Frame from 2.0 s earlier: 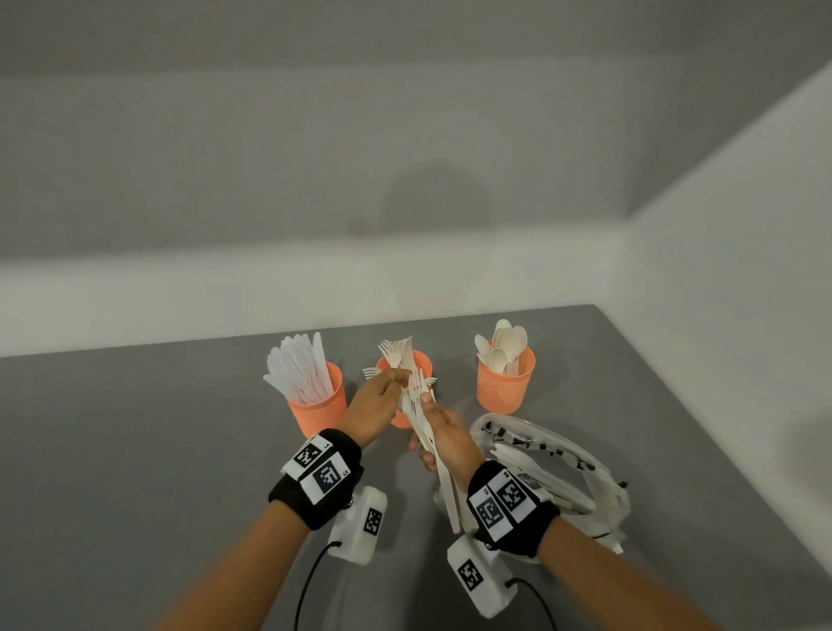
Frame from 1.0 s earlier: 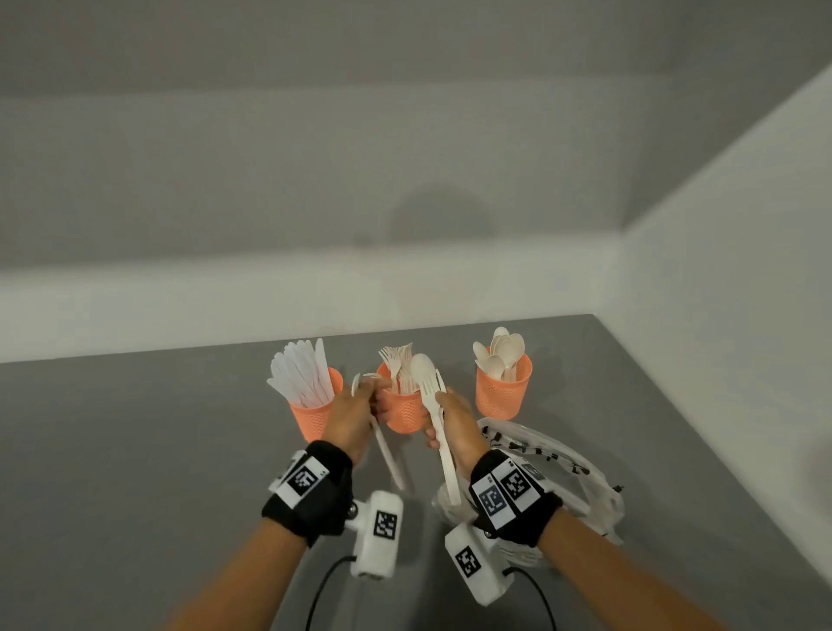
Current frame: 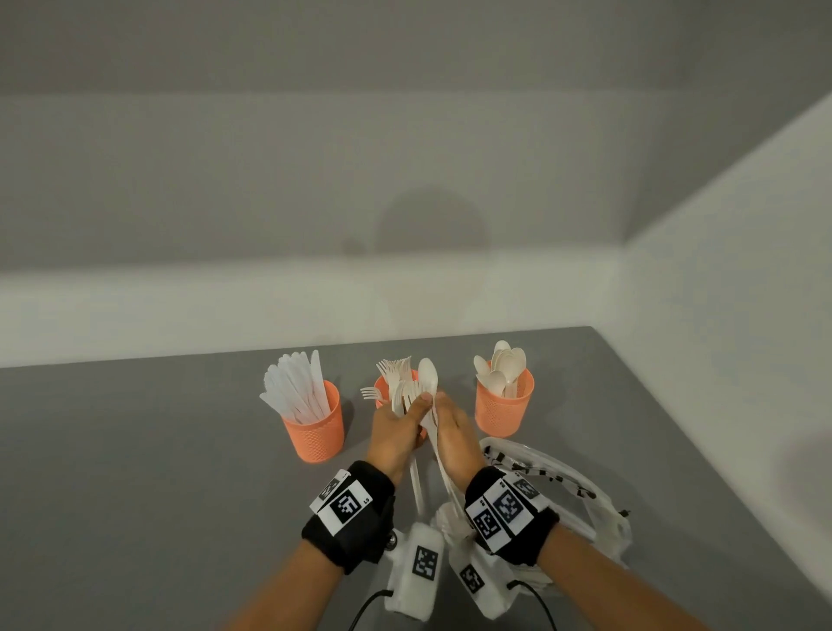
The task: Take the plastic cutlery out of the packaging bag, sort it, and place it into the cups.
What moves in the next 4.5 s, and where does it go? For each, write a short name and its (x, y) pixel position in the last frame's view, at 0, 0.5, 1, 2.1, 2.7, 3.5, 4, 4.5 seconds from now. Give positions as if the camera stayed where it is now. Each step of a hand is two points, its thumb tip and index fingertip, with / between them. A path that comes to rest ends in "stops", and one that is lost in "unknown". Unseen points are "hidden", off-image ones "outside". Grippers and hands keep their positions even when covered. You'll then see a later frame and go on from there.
clear plastic cutlery bag: (562, 501) (562, 501) (562, 501) (562, 501) (528, 522) (526, 543) (519, 539) (510, 528)
few white plastic spoons: (433, 414) (538, 340) (526, 363) (501, 371) hidden hidden hidden hidden
few white plastic forks: (410, 442) (369, 371) (389, 353) hidden hidden hidden hidden hidden
left hand: (427, 394)/(433, 399) (353, 330)/(359, 336) (396, 328)/(395, 337) (423, 347)/(398, 330) (493, 485)/(495, 475) (463, 473)/(488, 476) (454, 468)/(475, 467) (445, 470)/(469, 467)
right hand: (435, 392)/(410, 398) (530, 347)/(526, 329) (521, 364)/(526, 341) (483, 364)/(491, 353) (519, 535)/(522, 485) (518, 538)/(508, 496) (497, 542)/(497, 492) (494, 531)/(488, 498)

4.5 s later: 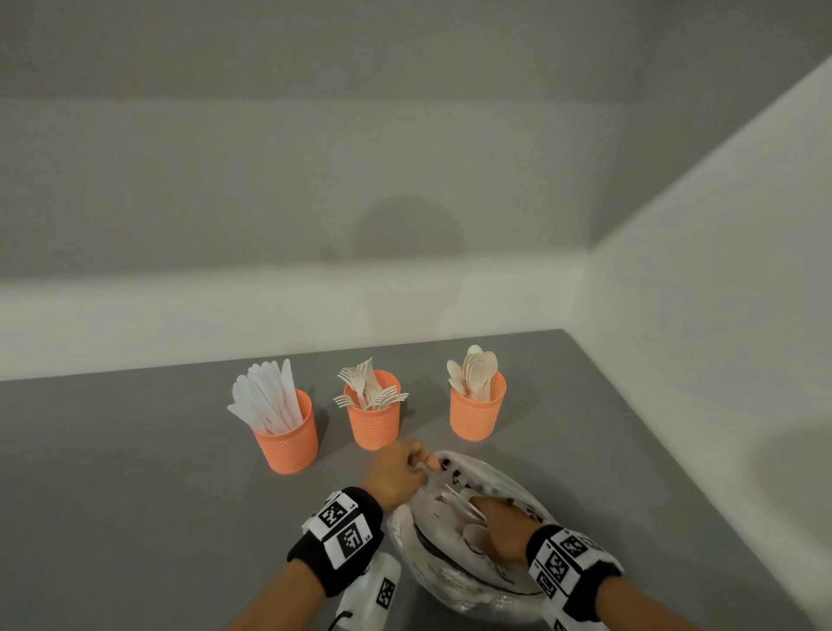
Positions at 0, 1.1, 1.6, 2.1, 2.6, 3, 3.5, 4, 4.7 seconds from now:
clear plastic cutlery bag: (468, 533) (491, 525) stops
handful of mixed white cutlery: (468, 507) (489, 432) (428, 389) (405, 410) (390, 432) (393, 430) (382, 443) (384, 441) (383, 416)
bunch of white plastic knives: hidden hidden hidden hidden hidden hidden hidden (332, 404) (338, 436)
left hand: (416, 476)/(439, 472) (422, 434)/(424, 448) (387, 429)/(415, 430) (387, 468)/(408, 442) (411, 473)/(413, 471) (415, 468)/(412, 484) (346, 387)/(348, 393) (304, 372)/(312, 380) (384, 391)/(374, 405)
right hand: (466, 536)/(460, 503) (456, 440)/(459, 416) (390, 371)/(411, 359) (377, 395)/(378, 394) (356, 425)/(357, 430) (359, 422)/(361, 437) (354, 455)/(344, 440) (353, 455)/(347, 450) (371, 443)/(376, 412)

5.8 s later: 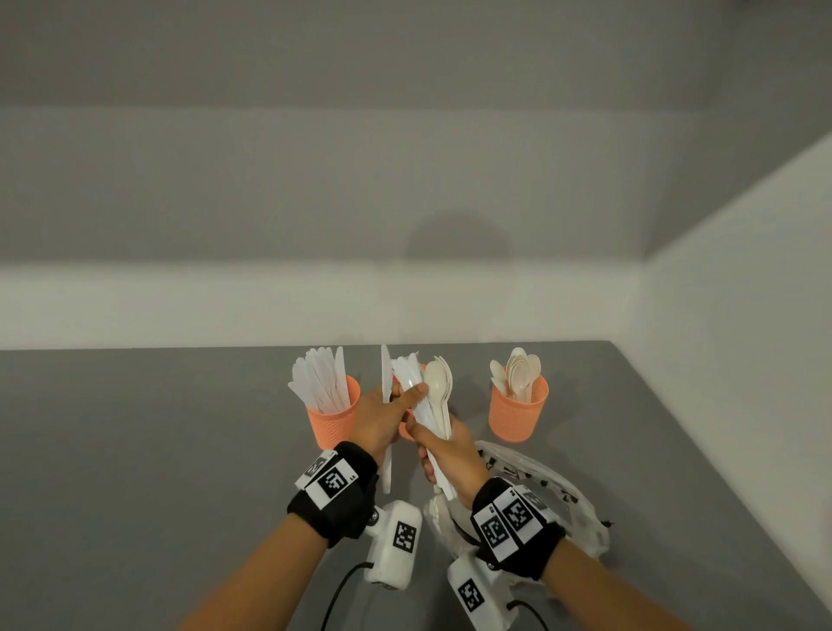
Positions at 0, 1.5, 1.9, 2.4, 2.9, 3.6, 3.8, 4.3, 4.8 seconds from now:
handful of mixed white cutlery: (435, 423) (456, 411) (463, 404) (461, 402) (446, 409) (451, 414) (455, 415) (463, 416) (456, 415)
bunch of white plastic knives: (387, 414) (324, 354) (335, 359) hidden hidden hidden hidden hidden hidden
bunch of white plastic forks: hidden hidden hidden hidden hidden (428, 397) (423, 405) (408, 408) (414, 395)
left hand: (423, 384)/(424, 391) (336, 317)/(331, 346) (353, 328)/(346, 344) (364, 346)/(354, 345) (435, 372)/(445, 392) (431, 381)/(441, 396) (419, 381)/(432, 390) (435, 359)/(439, 390) (447, 368)/(446, 384)
right hand: (406, 416)/(410, 423) (438, 395)/(432, 405) (448, 391)/(442, 404) (444, 389)/(436, 401) (435, 390)/(419, 410) (435, 398)/(424, 411) (438, 397)/(424, 407) (445, 390)/(444, 418) (443, 413)/(435, 413)

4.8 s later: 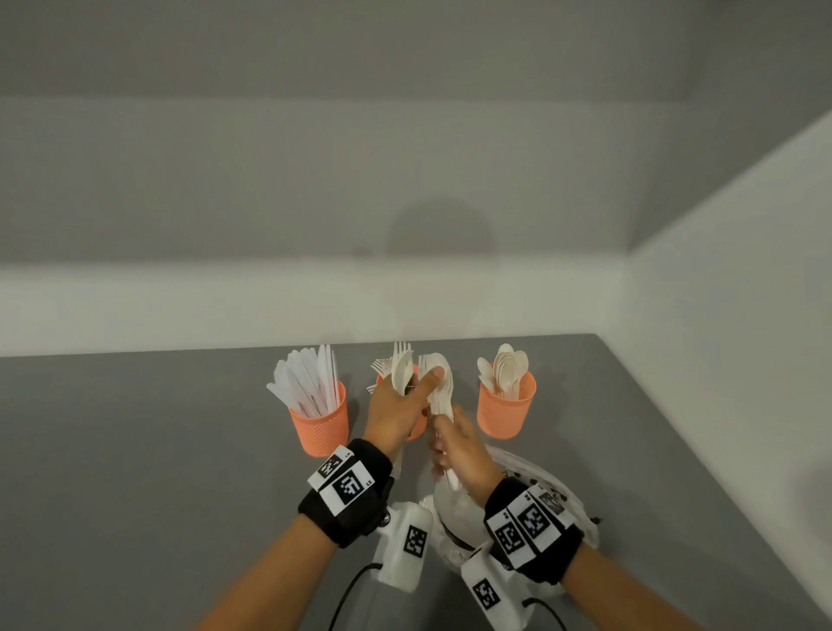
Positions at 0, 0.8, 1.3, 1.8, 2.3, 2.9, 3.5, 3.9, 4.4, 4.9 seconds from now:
handful of mixed white cutlery: (443, 416) (451, 419) (457, 412) (457, 405) (512, 389) (552, 344) (521, 368) hidden hidden hidden
bunch of white plastic forks: (400, 397) (406, 405) (393, 393) (403, 382) (436, 380) (383, 332) (415, 360) hidden hidden hidden
left hand: (434, 368)/(433, 385) (428, 373)/(432, 401) (385, 354)/(401, 369) (438, 365)/(433, 370) (464, 347)/(467, 364) (392, 305)/(399, 334) (417, 348)/(420, 342) (406, 370)/(413, 338) (450, 386)/(416, 356) (455, 364)/(444, 345)
right hand: (430, 415)/(422, 415) (438, 387)/(417, 418) (446, 386)/(431, 400) (444, 383)/(438, 419) (502, 368)/(487, 364) (552, 334)/(549, 328) (533, 371)/(519, 350) (505, 359)/(512, 351) (493, 370)/(517, 348) (478, 428)/(482, 440)

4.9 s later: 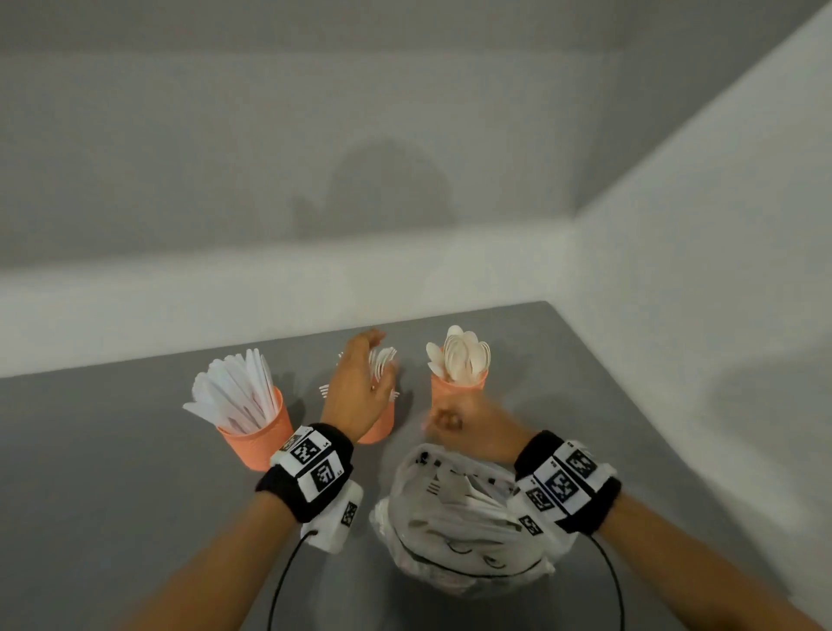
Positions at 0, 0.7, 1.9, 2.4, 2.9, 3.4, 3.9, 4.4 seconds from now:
clear plastic cutlery bag: (465, 523) (457, 528) (450, 551) (444, 536) (444, 535) (428, 576) stops
handful of mixed white cutlery: hidden (439, 500) (432, 515) (431, 490) (442, 476) (459, 384) (403, 399) (385, 392)
left hand: (396, 361)/(384, 339) (407, 493)/(424, 457) (396, 515)/(392, 473) (377, 501)/(386, 455) (390, 490)/(399, 447) (371, 423)/(388, 430) (384, 433)/(408, 431) (356, 417)/(396, 420)
right hand: (426, 429)/(430, 442) (442, 523)/(453, 491) (430, 538)/(432, 527) (433, 513)/(434, 501) (424, 506)/(421, 467) (428, 351)/(441, 351) (364, 382)/(384, 362) (351, 391)/(359, 386)

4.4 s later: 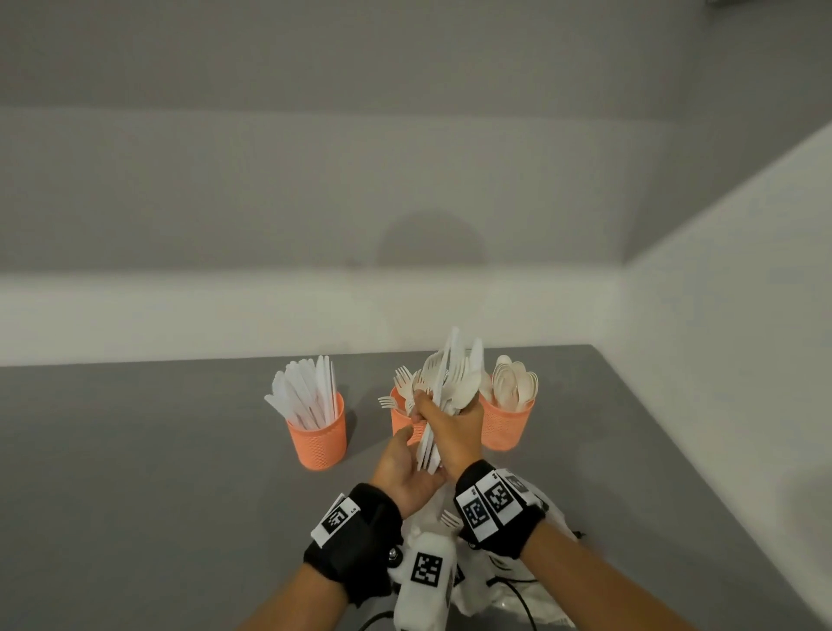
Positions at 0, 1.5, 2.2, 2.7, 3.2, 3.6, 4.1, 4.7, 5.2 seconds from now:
handful of mixed white cutlery: (446, 401) (437, 432) (447, 437) (447, 447) (449, 450) (447, 445) (455, 444) (442, 441) (444, 431)
bunch of white plastic knives: hidden hidden (400, 402) (408, 400) (405, 405) (399, 414) (365, 411) (381, 408) (381, 416)
left hand: (417, 421)/(453, 427) (410, 384)/(405, 379) (371, 365)/(375, 372) (426, 402)/(427, 412) (427, 402)/(426, 418) (410, 402)/(417, 407) (345, 379)/(359, 385) (404, 382)/(407, 396) (398, 376)/(401, 392)
right hand: (417, 396)/(425, 391) (415, 436)/(414, 430) (427, 417)/(418, 429) (411, 440)/(416, 450) (418, 441)/(420, 450) (417, 431)/(410, 441) (424, 438)/(426, 453) (415, 434)/(416, 442) (421, 425)/(423, 440)

